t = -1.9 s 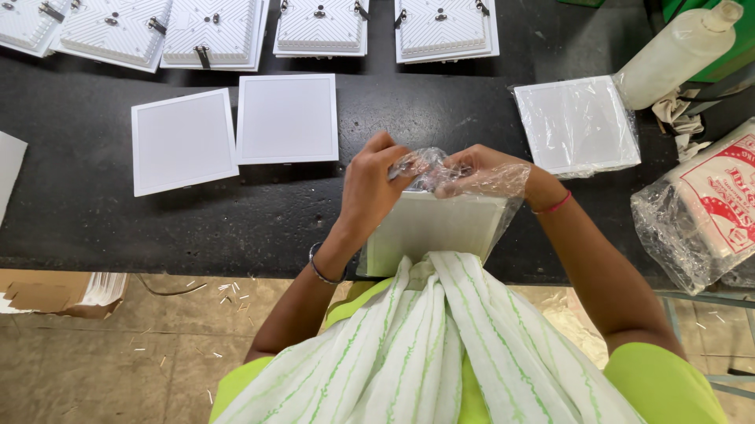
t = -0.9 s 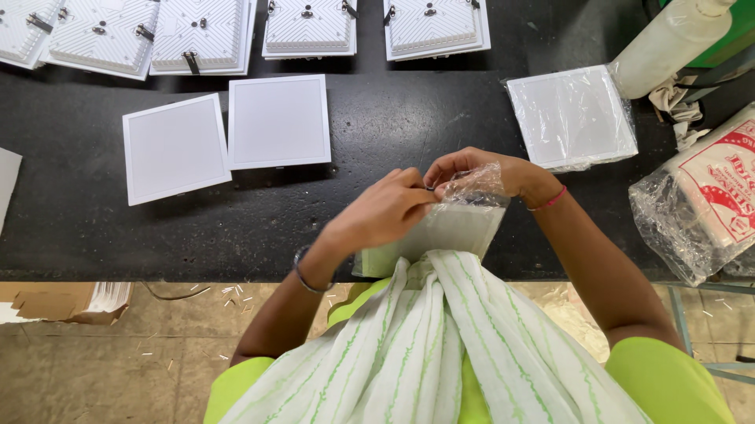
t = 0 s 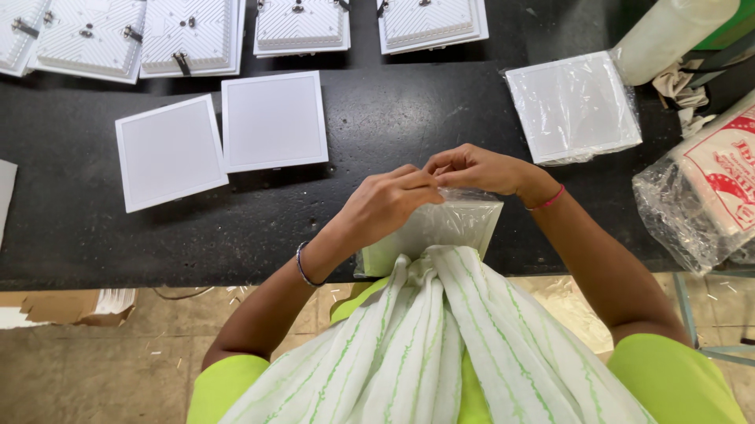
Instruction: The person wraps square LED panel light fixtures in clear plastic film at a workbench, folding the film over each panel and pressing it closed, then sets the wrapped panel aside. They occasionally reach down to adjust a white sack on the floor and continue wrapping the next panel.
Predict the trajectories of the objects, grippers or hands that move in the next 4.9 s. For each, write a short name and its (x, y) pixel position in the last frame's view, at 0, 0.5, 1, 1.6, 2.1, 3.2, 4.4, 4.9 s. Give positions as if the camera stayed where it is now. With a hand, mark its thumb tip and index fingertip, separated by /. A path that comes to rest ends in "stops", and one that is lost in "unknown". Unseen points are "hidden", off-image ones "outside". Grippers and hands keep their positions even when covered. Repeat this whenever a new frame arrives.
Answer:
square LED panel in clear plastic bag: (432, 228) (432, 223) (433, 225) (569, 86) (569, 102) (565, 110) stops
white square LED panel: (274, 121) (274, 121) (274, 121) (274, 121) (274, 120) (351, 158) (343, 157) (343, 157)
white sack with orange print: (572, 311) (572, 311) (572, 311) (572, 311) (572, 311) (556, 296) (566, 395) (588, 332)
left hand: (421, 198)/(440, 196) (411, 206)/(422, 195) (406, 199)/(399, 179) (320, 183)/(309, 162) (272, 171)/(287, 134) (388, 218)/(409, 188) (531, 346)/(570, 345) (554, 295)/(604, 281)
right hand: (437, 182)/(424, 186) (432, 185)/(423, 189) (426, 208)/(425, 188) (579, 121)/(562, 103) (578, 172)/(583, 136) (529, 313)/(531, 299) (515, 369)/(517, 366) (568, 301)/(572, 296)

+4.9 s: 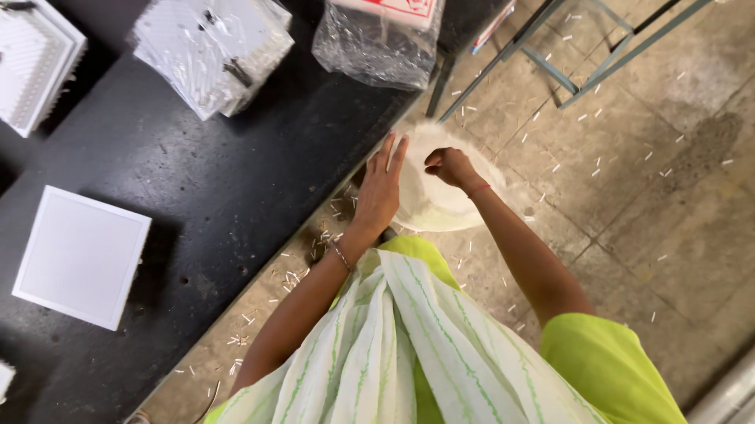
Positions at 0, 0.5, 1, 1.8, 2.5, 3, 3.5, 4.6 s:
white square LED panel: (83, 257) (83, 257) (83, 257) (83, 257) (83, 257) (77, 255) (56, 246) (192, 177)
clear plastic bag: hidden (476, 65) (241, 153) (31, 273) (9, 290) outside outside (68, 270)
white sack with orange print: (442, 183) (388, 182) stops
left hand: (387, 183)/(402, 140) (365, 159)/(328, 116) (166, 174)/(190, 138) outside (92, 293)/(11, 295) (27, 301)/(21, 293) outside (182, 265)/(127, 203)
right hand: (421, 168)/(421, 160) (528, 73)/(534, 75) (213, 50)/(152, 16) (91, 183)/(105, 187) (36, 221)/(52, 225) (137, 274)/(104, 253) (128, 240)/(91, 243) (244, 119)/(236, 127)

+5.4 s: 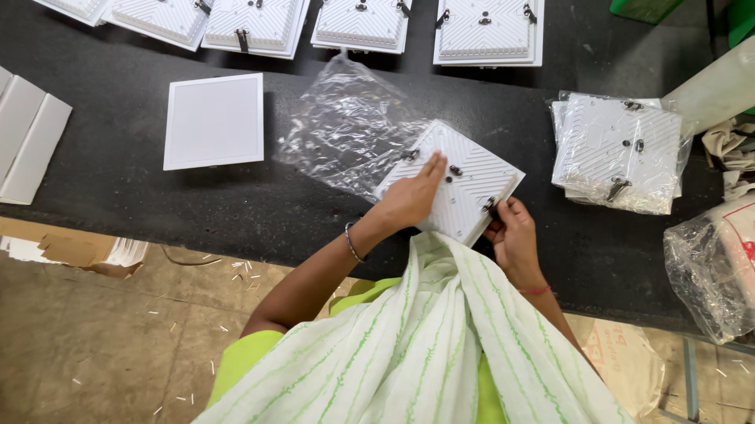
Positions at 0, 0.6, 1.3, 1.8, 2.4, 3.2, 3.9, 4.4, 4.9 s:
white square LED panel: (451, 186) (442, 167) (436, 138) (428, 120) (437, 228) (431, 237) (427, 237) (431, 235) (436, 239)
clear plastic bag: (352, 127) (375, 135) (446, 151) (442, 102) (446, 210) (440, 226) (433, 230) (437, 231) (441, 237)
left hand: (420, 198)/(440, 156) (433, 185)/(466, 139) (388, 178)/(422, 147) (410, 112)/(404, 96) (427, 178)/(421, 178) (438, 205)/(442, 200) (480, 212)/(502, 195) (422, 195)/(436, 196) (420, 179)/(424, 141)
right hand: (503, 202)/(495, 201) (495, 193)/(488, 187) (478, 158)/(476, 147) (619, 115)/(609, 107) (461, 190)/(447, 185) (449, 184)/(439, 188) (456, 202)/(444, 189) (442, 188)/(431, 194) (444, 216)/(447, 193)

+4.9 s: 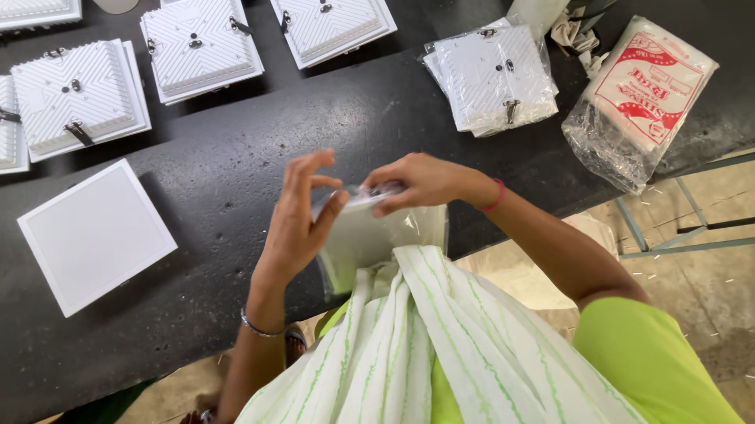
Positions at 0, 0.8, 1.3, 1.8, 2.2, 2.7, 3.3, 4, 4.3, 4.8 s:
white square LED panel: (383, 236) (506, 64) (517, 53) stops
clear plastic bag: (387, 231) (505, 66) (517, 54) stops
clear plastic bag: hidden hidden hidden hidden hidden hidden (615, 282) (586, 187) (527, 201) (436, 220)
white sack with orange print: (527, 261) (527, 261) (527, 261) (622, 270) (601, 297) (650, 331) (605, 253) (562, 249) stops
left hand: (341, 193)/(327, 158) (349, 207)/(348, 193) (431, 231)/(434, 222) (561, 285)/(565, 277) (531, 280)/(537, 266) (575, 316)/(598, 292) (545, 272)/(548, 241) (541, 234)/(542, 222) (483, 249)/(470, 266) (437, 249)/(416, 256)
right hand: (381, 211)/(372, 188) (562, 45)/(551, 51) (612, 212)/(604, 217) (534, 315)/(525, 305) (557, 358)/(548, 353) (574, 329)/(588, 317) (605, 270)/(601, 259) (621, 211)/(620, 200) (580, 164)/(595, 145) (476, 202)/(479, 178)

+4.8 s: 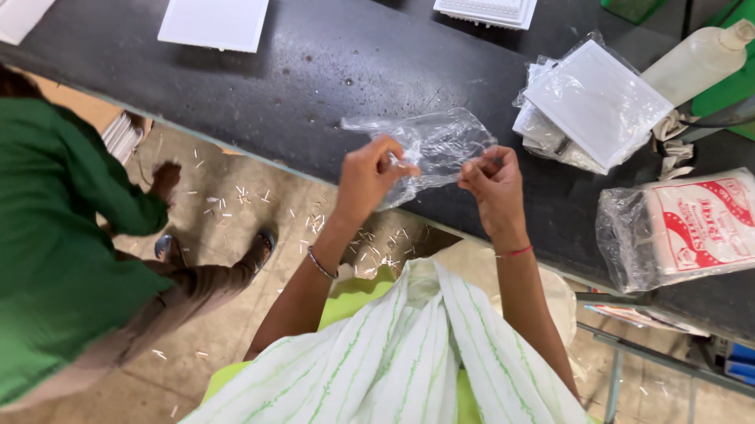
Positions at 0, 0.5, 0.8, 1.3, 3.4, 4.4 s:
white square LED panel: (215, 19) (215, 19) (215, 19) (215, 19) hidden (419, 123)
clear plastic bag: (431, 147) (403, 78) (389, 94) (365, 92) (315, 81) (309, 85)
left hand: (413, 162)/(395, 154) (426, 127)/(430, 117) (398, 148)/(404, 132) (294, 80)/(288, 82) (333, 84)/(318, 59) (361, 129)/(377, 78)
right hand: (470, 163)/(487, 152) (391, 136)/(398, 104) (350, 91)/(370, 37) (336, 79)/(357, 35) unknown

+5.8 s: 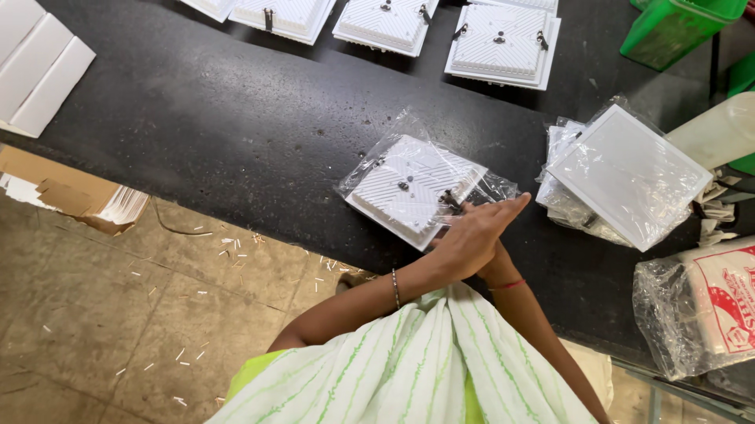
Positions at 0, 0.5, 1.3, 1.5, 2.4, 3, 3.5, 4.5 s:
white square LED panel: (415, 188) (406, 174) (421, 183) (446, 226) (466, 247) (457, 246) (456, 244) (463, 243)
clear plastic bag: (425, 185) (421, 173) (431, 164) (451, 207) (480, 236) (471, 240) (460, 237) (466, 239)
left hand: (486, 229)/(519, 189) (461, 240)/(475, 191) (391, 173)/(390, 162) (412, 194)/(414, 189) (460, 200)/(461, 195) (457, 204)/(462, 196) (500, 214)/(524, 216) (466, 221)/(463, 206)
right hand: (478, 225)/(464, 206) (448, 199)/(443, 182) (558, 172)/(574, 149) (504, 197)/(488, 191) (471, 200)/(455, 201) (463, 205)/(449, 205) (482, 218)/(470, 210) (461, 199)/(452, 211)

